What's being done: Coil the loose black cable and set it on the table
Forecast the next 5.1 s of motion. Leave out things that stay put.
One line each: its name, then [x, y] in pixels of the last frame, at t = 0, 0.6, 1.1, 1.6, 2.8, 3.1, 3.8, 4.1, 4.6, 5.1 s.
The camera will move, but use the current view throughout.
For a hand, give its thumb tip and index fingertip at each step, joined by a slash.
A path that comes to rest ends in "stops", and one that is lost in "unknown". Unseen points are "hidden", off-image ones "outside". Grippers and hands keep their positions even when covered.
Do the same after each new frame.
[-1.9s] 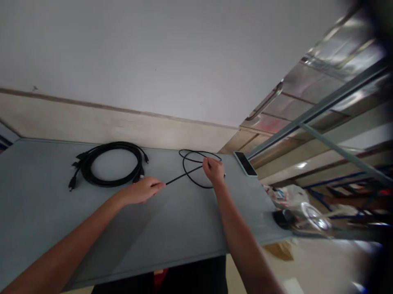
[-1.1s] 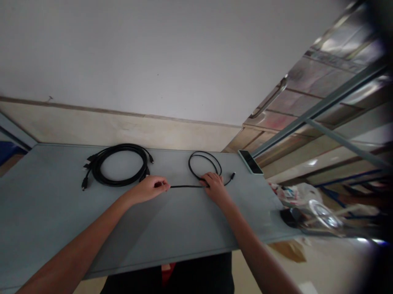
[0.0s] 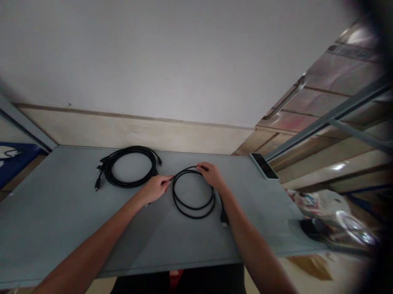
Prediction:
loose black HDMI cable: [190, 173] [200, 175] [190, 183] [176, 211] [182, 195] [176, 205] [180, 203] [181, 199] stops
left hand: [171, 181]/[176, 177] [156, 185]/[162, 185] [168, 182]/[172, 177] [171, 170]/[172, 167] [167, 166]/[166, 160] [166, 168]/[165, 161] [172, 172]/[172, 167] [175, 174]/[173, 170] stops
right hand: [197, 166]/[195, 167] [222, 167]/[217, 162] [212, 167]/[206, 163] [192, 172]/[185, 166] [204, 161]/[202, 161] [197, 167]/[198, 164] [202, 162]/[202, 168] [201, 162]/[196, 163] [198, 163]/[193, 160] [197, 164]/[193, 165]

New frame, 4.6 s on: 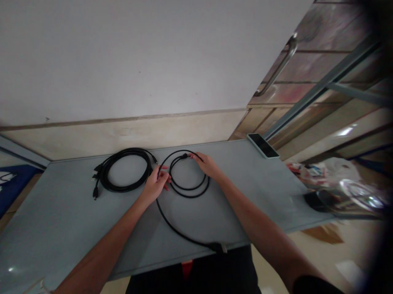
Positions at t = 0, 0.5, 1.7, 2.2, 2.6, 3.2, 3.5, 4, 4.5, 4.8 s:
loose black HDMI cable: [182, 196] [182, 196] [179, 189] [188, 183] [182, 174] [176, 204] [185, 183] [186, 180] [183, 192] [186, 194]
left hand: [169, 173]/[167, 168] [170, 174]/[167, 170] [156, 164]/[159, 162] [140, 159]/[143, 157] [148, 163]/[149, 160] [157, 167]/[161, 164] [141, 159]/[143, 158] [141, 157]/[143, 158] [137, 157]/[142, 155] [143, 164]/[149, 165]
right hand: [193, 156]/[188, 154] [192, 157]/[188, 158] [199, 159]/[196, 158] [218, 149]/[214, 146] [207, 150]/[204, 146] [192, 165]/[185, 161] [208, 153]/[204, 151] [205, 155]/[201, 152] [204, 168]/[199, 167] [206, 172]/[202, 172]

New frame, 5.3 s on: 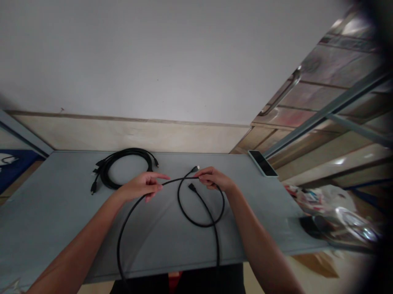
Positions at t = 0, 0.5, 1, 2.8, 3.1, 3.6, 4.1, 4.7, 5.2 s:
loose black HDMI cable: [181, 206] [180, 161] [182, 149] [178, 162] [175, 153] [177, 171] [174, 184] [175, 176] [175, 165]
left hand: [164, 187]/[170, 178] [140, 160]/[138, 158] [138, 162]/[145, 153] unknown
right hand: [200, 178]/[194, 178] [221, 162]/[217, 159] [219, 159]/[217, 160] [208, 170]/[202, 166] [216, 164]/[213, 162] [209, 178]/[207, 179] [202, 177]/[201, 178] [204, 174]/[200, 172] [220, 157]/[218, 155]

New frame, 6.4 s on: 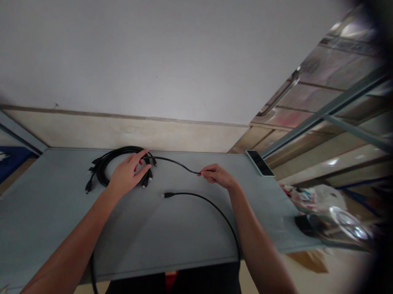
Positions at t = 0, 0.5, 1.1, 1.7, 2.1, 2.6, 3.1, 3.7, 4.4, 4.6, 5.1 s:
loose black HDMI cable: [172, 161] [171, 163] [168, 160] [166, 193] [177, 174] [181, 161] [185, 163] [183, 168] [180, 166] [181, 163] [178, 165]
left hand: [150, 166]/[149, 151] [153, 172]/[159, 163] [153, 173]/[159, 159] [156, 176]/[159, 172] [141, 160]/[142, 155] [144, 160]/[146, 160] [139, 156]/[143, 159] [131, 155]/[137, 156] [135, 154]/[140, 159] [143, 158]/[146, 162] [147, 163]/[151, 164]
right hand: [202, 173]/[200, 176] [203, 166]/[202, 162] [197, 195]/[194, 197] [183, 203]/[180, 206] [220, 176]/[222, 183] [216, 166]/[217, 169] [230, 170]/[231, 173] [234, 169]/[235, 172] [182, 169]/[181, 173] [206, 161]/[203, 163] [240, 151]/[237, 155]

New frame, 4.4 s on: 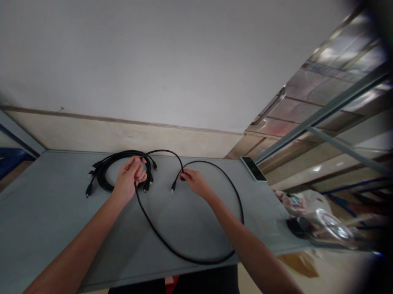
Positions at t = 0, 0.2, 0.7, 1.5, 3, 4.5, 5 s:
loose black HDMI cable: [181, 171] [181, 167] [179, 169] [185, 163] [182, 200] [177, 188] [177, 181]
left hand: [140, 158]/[144, 163] [147, 162]/[149, 166] [150, 167]/[153, 168] [155, 166]/[159, 168] [161, 169]/[162, 176] [173, 187]/[172, 191] [171, 183]/[170, 185]
right hand: [182, 173]/[181, 177] [205, 166]/[202, 168] [236, 157]/[233, 161] [205, 179]/[203, 182] [202, 165]/[200, 169] [179, 189]/[173, 185] [184, 181]/[182, 186]

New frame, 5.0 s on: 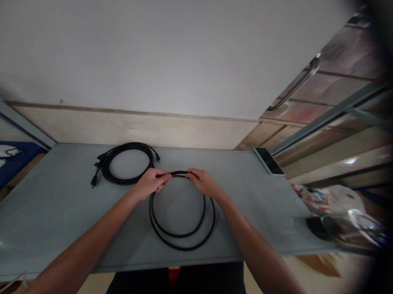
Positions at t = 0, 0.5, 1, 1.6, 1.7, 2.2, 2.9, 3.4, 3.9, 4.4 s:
loose black HDMI cable: [180, 174] [179, 175] [177, 182] [182, 178] [182, 178] [183, 184] [186, 199] [186, 224] [188, 201] [183, 230]
left hand: [173, 175]/[173, 177] [167, 170]/[168, 175] [173, 174]/[174, 176] [169, 170]/[170, 172] [168, 170]/[170, 172] [173, 176]/[174, 178] [169, 174]/[170, 177] [171, 177]/[174, 176] [173, 175]/[167, 161] [173, 176]/[175, 174]
right hand: [187, 174]/[185, 178] [194, 167]/[192, 170] [184, 172]/[184, 178] [208, 157]/[204, 162] [207, 158]/[203, 161] [189, 172]/[186, 173] [202, 160]/[201, 162] [194, 166]/[192, 172] [209, 155]/[206, 162] [192, 169]/[188, 170]

